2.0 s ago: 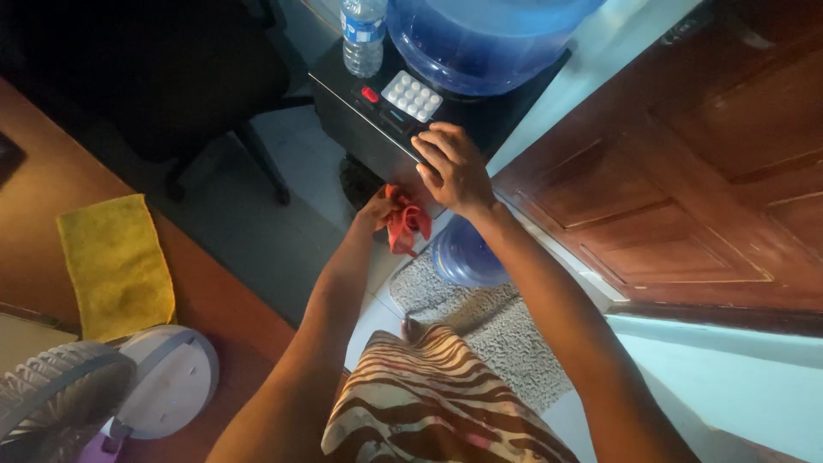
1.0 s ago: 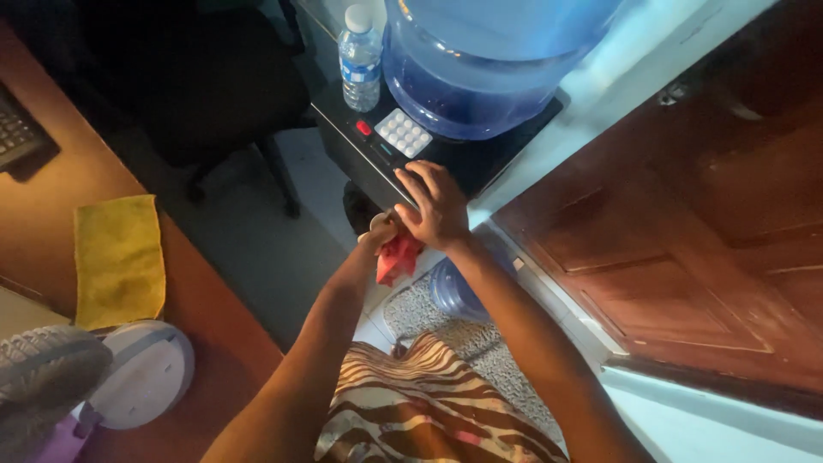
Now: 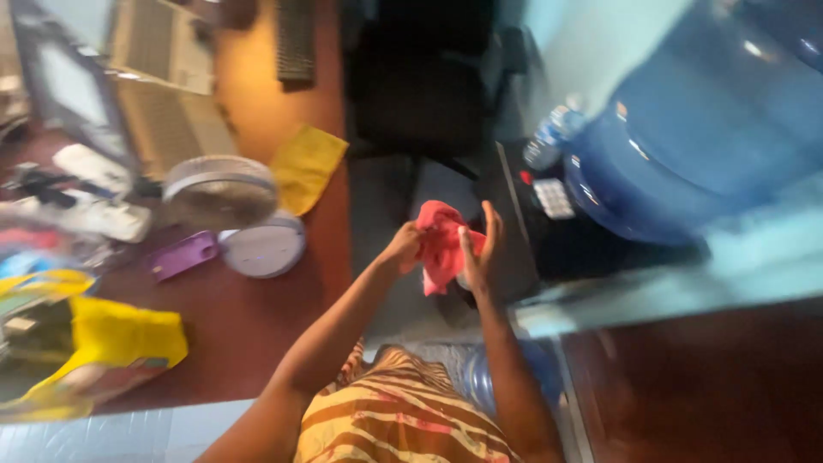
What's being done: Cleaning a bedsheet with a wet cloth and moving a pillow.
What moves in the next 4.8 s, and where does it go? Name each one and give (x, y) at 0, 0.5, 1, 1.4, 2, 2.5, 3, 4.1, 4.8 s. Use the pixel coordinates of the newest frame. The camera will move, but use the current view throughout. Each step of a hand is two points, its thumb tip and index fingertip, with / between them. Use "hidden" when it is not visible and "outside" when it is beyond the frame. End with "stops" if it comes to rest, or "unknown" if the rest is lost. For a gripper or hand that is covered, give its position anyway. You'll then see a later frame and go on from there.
pink-red cleaning cloth: (444, 244) (287, 299) outside outside outside outside outside outside outside
left hand: (432, 233)/(444, 228) (269, 253)/(273, 251) outside outside outside outside outside outside outside
right hand: (463, 228)/(487, 203) (278, 276)/(276, 267) outside outside outside outside outside outside outside

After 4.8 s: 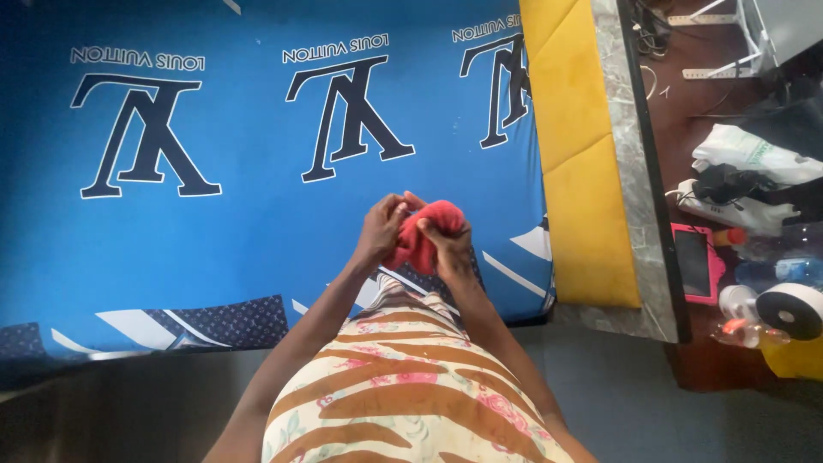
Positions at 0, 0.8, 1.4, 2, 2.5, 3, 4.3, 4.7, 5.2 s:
pink-red cleaning cloth: (424, 235) (474, 127) (463, 98) (462, 99) (481, 96) (466, 100) (478, 113) (471, 118) (450, 89)
left hand: (405, 204)/(408, 207) (411, 153)/(397, 148) (408, 175)/(385, 164) (411, 176)/(387, 168) (411, 178)/(384, 169) (411, 176)/(384, 166) (405, 158)/(397, 115) (402, 154)/(392, 110) (399, 154)/(388, 108)
right hand: (419, 221)/(419, 213) (468, 125)/(474, 121) (448, 105)/(449, 106) (450, 108)/(452, 105) (464, 100)/(467, 102) (452, 108)/(454, 108) (459, 120)/(461, 122) (459, 124)/(461, 125) (435, 99)/(438, 100)

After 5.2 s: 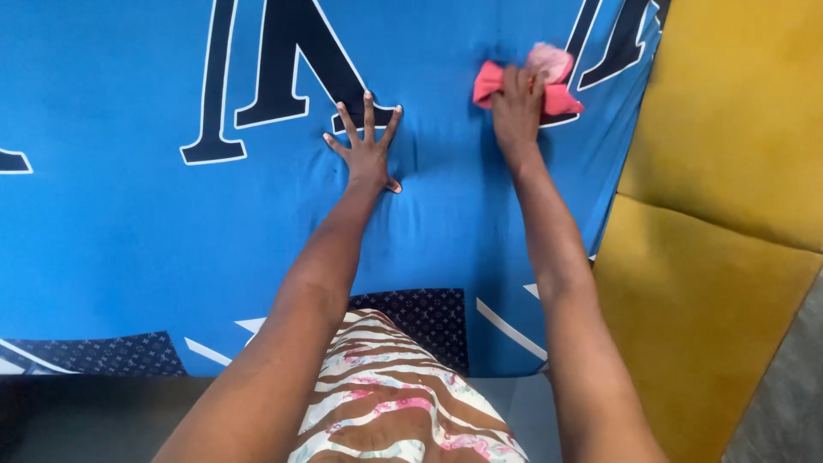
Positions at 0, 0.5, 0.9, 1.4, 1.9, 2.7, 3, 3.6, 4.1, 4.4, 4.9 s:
pink-red cleaning cloth: (529, 85) (557, 65) (556, 63) (470, 44) (472, 4) outside (465, 6) (458, 54) (522, 79) (518, 96) (469, 145)
left hand: (400, 194)/(402, 110) (394, 193)/(397, 109) (389, 187)/(393, 103) (369, 94)/(335, 43) (366, 93)/(336, 42) (361, 93)/(336, 44) (360, 94)/(336, 45) (338, 85)/(310, 38) (321, 89)/(291, 46) (303, 91)/(272, 54) (301, 89)/(267, 55)
right hand: (494, 98)/(499, 98) (525, 57)/(528, 62) (530, 39)/(532, 43) (453, 29)/(454, 23) (453, 0)/outside (426, 18)/(434, 20) (435, 10)/(442, 11) (430, 51)/(436, 49) (492, 85)/(495, 85) (487, 108)/(491, 100) (464, 151)/(466, 145)

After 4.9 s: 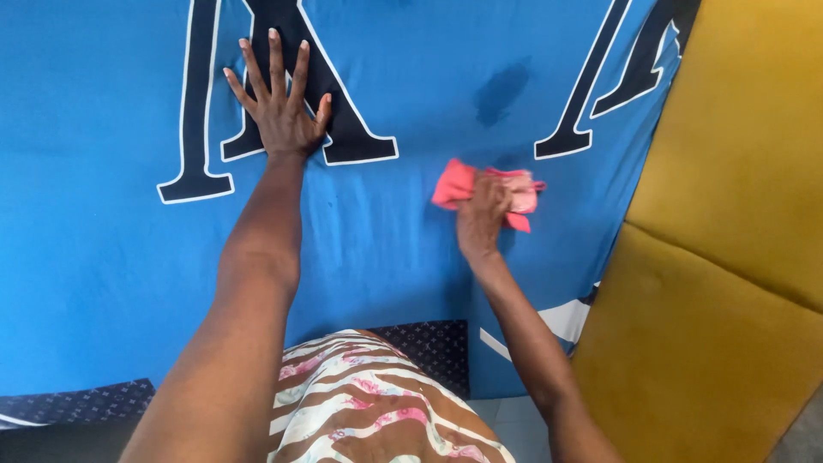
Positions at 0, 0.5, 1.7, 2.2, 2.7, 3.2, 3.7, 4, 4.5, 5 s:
pink-red cleaning cloth: (489, 192) (523, 175) (536, 141) (493, 133) (553, 153) (342, 368) outside outside hidden outside
left hand: (332, 87)/(306, 41) (320, 92)/(294, 46) (330, 91)/(311, 43) (325, 90)/(304, 43) (376, 42)/outside (299, 302)/(313, 278) outside outside unknown
right hand: (481, 196)/(485, 190) (493, 171)/(509, 153) (502, 139)/(505, 136) (480, 129)/(483, 123) (524, 140)/(525, 142) (344, 359)/(364, 342) outside outside outside unknown

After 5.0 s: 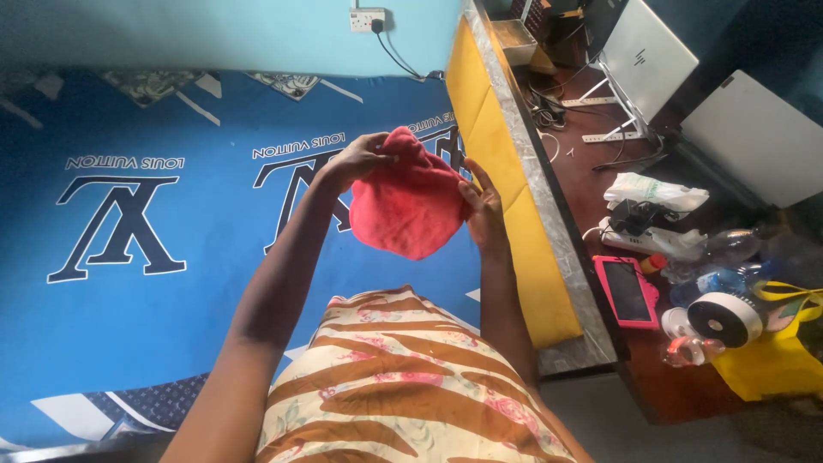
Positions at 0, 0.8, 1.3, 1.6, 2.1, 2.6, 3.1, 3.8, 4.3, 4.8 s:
pink-red cleaning cloth: (408, 199) (428, 192) (427, 203) (400, 207) (404, 228) (403, 207) (391, 201) (379, 224) (390, 240) (474, 254)
left hand: (400, 161)/(409, 141) (407, 149)/(412, 129) (418, 171)/(412, 170) (408, 163)/(412, 159) (401, 180)/(403, 177) (391, 182)/(397, 200) (383, 184)/(390, 185) (382, 231)/(380, 213) (385, 235)/(380, 212) (464, 242)/(469, 225)
right hand: (462, 184)/(465, 159) (462, 184)/(467, 164) (467, 167)/(461, 172) (460, 163)/(458, 165) (420, 181)/(415, 187) (423, 182)/(413, 185) (412, 191)/(402, 196) (381, 206)/(404, 154) (401, 223)/(398, 223) (496, 259)/(500, 251)

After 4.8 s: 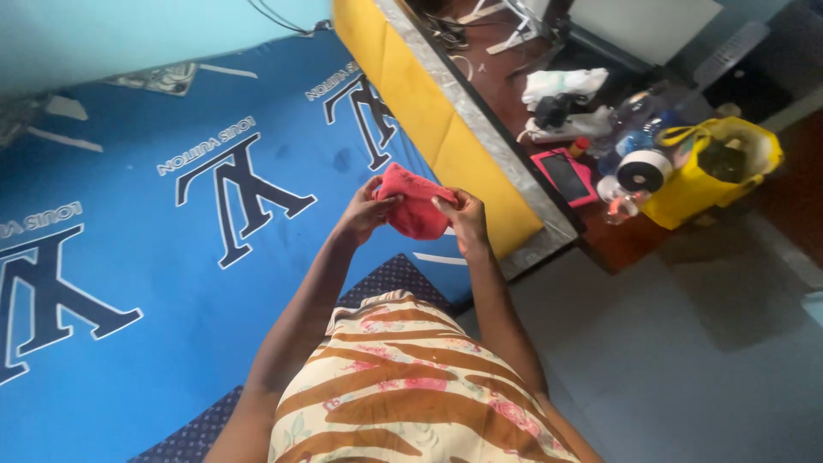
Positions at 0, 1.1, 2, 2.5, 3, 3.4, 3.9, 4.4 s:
pink-red cleaning cloth: (414, 203) (704, 284) outside outside outside outside outside outside
left hand: (400, 197)/(396, 177) (743, 239)/(768, 238) outside outside outside outside outside outside
right hand: (435, 198)/(435, 189) (728, 330)/(734, 305) outside outside outside outside outside outside

